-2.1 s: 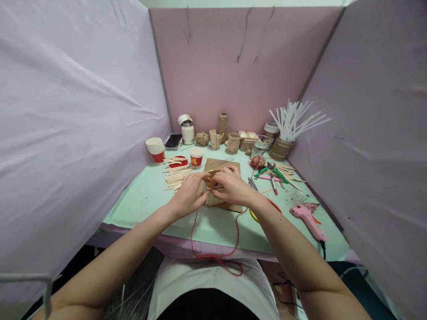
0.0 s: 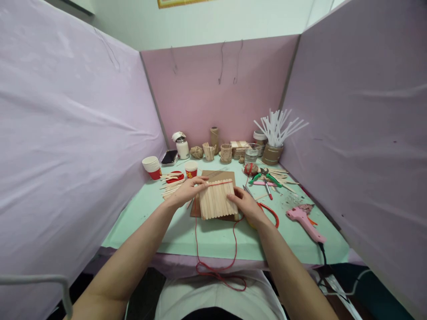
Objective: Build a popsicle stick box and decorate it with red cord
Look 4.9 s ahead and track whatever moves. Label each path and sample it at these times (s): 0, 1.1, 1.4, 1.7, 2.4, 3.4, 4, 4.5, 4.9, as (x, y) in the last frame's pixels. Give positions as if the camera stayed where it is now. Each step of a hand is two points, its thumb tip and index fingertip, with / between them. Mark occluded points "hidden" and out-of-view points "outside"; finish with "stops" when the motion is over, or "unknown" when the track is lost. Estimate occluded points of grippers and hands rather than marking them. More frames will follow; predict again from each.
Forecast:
popsicle stick box: (217, 198) (217, 200) (218, 199) (216, 200) (216, 199) (211, 192) (211, 194) stops
pink hot glue gun: (305, 223) (305, 223) (305, 223) (305, 223) (305, 223) (305, 223) (303, 219) (302, 205) (246, 210)
left hand: (209, 184)/(210, 189) (218, 185)/(218, 187) (222, 185)/(220, 186) (234, 181)/(227, 189) (196, 194)/(215, 176) (206, 198)/(196, 170) (204, 194)/(197, 173) stops
right hand: (227, 194)/(226, 187) (227, 194)/(226, 187) (226, 195)/(228, 185) (224, 197)/(227, 183) (234, 188)/(226, 187) (238, 197)/(235, 193) (296, 221)/(311, 222) (298, 212)/(288, 208) (247, 222)/(238, 214)

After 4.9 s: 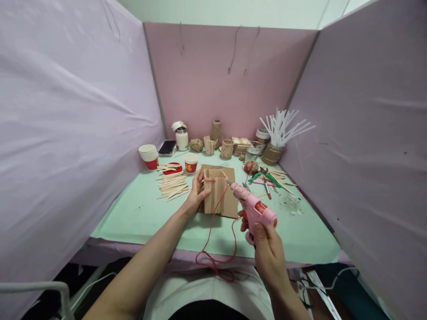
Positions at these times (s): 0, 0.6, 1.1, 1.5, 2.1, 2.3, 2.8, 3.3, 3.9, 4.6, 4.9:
pink hot glue gun: (254, 209) (237, 206) (236, 206) (236, 206) (237, 206) (237, 206) (240, 207) (242, 206) (246, 207) (253, 205) (290, 206)
right hand: (254, 221)/(243, 212) (237, 217)/(228, 207) (236, 218)/(230, 208) (237, 218)/(231, 209) (238, 218)/(231, 204) (239, 218)/(232, 204) (241, 219)/(234, 207) (244, 218)/(237, 206) (248, 218)/(241, 205) (253, 216)/(245, 210) (288, 210)/(288, 207)

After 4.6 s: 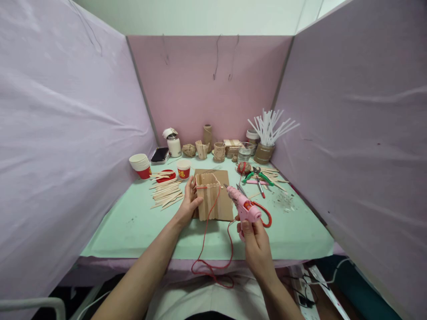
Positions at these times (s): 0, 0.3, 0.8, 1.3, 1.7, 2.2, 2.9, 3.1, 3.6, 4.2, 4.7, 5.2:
pink hot glue gun: (244, 207) (281, 204) (287, 215) (291, 220) stops
left hand: (200, 197)/(191, 175) (201, 202)/(192, 171) (188, 205)/(183, 192) (214, 214)/(214, 214) (206, 209)/(208, 210) (200, 208)/(201, 208) (199, 207)/(200, 208) (199, 207)/(200, 208) (199, 207)/(199, 207) (198, 207)/(198, 207) (195, 208)/(197, 207) (208, 207)/(211, 201)
right hand: (244, 218)/(237, 213) (280, 209)/(281, 205) (276, 214)/(286, 205) (229, 205)/(221, 194) (217, 204)/(209, 200) (214, 207)/(211, 206) (215, 204)/(211, 206) (214, 206)/(211, 206) (209, 205)/(207, 202) (205, 204)/(204, 204) (204, 210)/(204, 202) (213, 205)/(210, 201)

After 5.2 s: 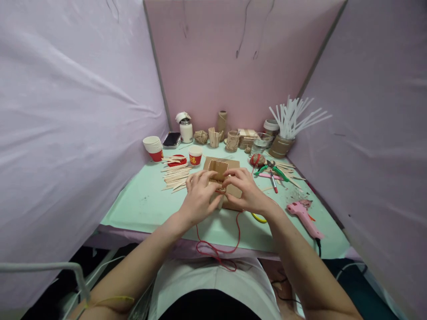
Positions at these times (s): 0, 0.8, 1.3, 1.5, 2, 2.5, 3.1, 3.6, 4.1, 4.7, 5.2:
popsicle stick box: (216, 182) (217, 182) (215, 182) (215, 181) (218, 182) (236, 193) (213, 188) (200, 175) (201, 175) (204, 176) (208, 184)
red cord: (212, 250) (221, 245) (221, 245) (221, 245) (221, 245) (221, 245) (221, 245) (226, 231) (226, 232) (211, 187) (207, 181)
left hand: (220, 194)/(223, 189) (217, 193)/(217, 178) (214, 196)/(209, 169) (209, 188)/(208, 176) (204, 179)/(210, 174) (210, 181)/(212, 168) (202, 186)/(209, 182) (194, 179)/(192, 168) (198, 183)/(194, 169) (203, 186)/(194, 172) unknown
right hand: (225, 193)/(223, 189) (231, 190)/(229, 177) (224, 189)/(227, 163) (222, 186)/(229, 162) (219, 189)/(237, 159) (247, 182)/(245, 163) (234, 174)/(226, 173) (220, 200)/(219, 198) (225, 202)/(215, 204) (205, 196)/(201, 200) (195, 196)/(193, 197)

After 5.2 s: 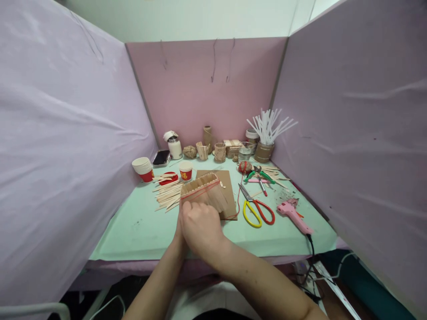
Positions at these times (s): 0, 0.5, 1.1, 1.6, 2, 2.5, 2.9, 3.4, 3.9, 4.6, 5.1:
popsicle stick box: (200, 199) (204, 207) (214, 223) (211, 207) (210, 191) stops
red cord: (198, 196) (196, 240) (198, 248) (192, 237) (199, 235) (208, 239) (214, 259) (219, 261) (224, 241) stops
right hand: (188, 213)/(187, 213) (209, 213)/(201, 210) (229, 197)/(223, 196) (228, 191)/(226, 192) (227, 186)/(223, 187) (230, 188)/(223, 185) (229, 188)/(224, 182) (231, 187)/(224, 183) (229, 188)/(224, 183) stops

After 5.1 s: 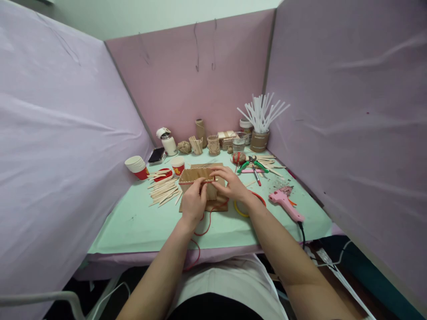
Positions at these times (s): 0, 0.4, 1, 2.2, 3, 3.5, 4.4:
red cord: (202, 234) (199, 233) (199, 233) (198, 233) (190, 229) (190, 230) (185, 234)
left hand: (205, 185)/(206, 179) (205, 184)/(207, 179) (205, 184)/(207, 180) (202, 184)/(201, 178) (194, 181)/(195, 181) (193, 183)/(194, 182) (185, 187)/(184, 176)
right hand: (213, 182)/(209, 177) (213, 185)/(208, 172) (211, 183)/(208, 179) (209, 182)/(207, 181) (211, 187)/(210, 171) (208, 189)/(210, 170) (202, 186)/(210, 171)

